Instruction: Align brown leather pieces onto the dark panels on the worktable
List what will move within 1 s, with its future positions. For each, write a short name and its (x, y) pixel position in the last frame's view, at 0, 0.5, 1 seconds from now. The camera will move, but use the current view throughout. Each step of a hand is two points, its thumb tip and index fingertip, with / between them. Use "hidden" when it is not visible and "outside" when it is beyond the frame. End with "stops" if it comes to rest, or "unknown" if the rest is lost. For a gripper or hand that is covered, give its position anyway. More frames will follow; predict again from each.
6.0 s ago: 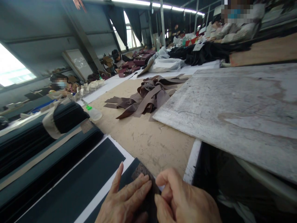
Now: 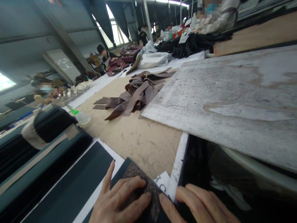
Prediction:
brown leather strip: (148, 187) (135, 190) (138, 191)
dark rectangular panel: (122, 178) (131, 207) outside
left hand: (141, 209)/(151, 194) outside/(134, 168) (140, 222)/(121, 162)

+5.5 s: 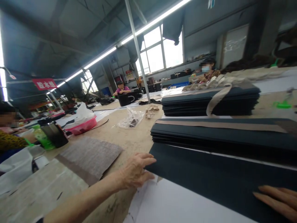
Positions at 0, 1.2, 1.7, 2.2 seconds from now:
dark rectangular panel: (223, 181) (162, 197) stops
left hand: (152, 176)/(157, 162) (136, 215)/outside (92, 192)/(97, 182) (91, 186)/(95, 188)

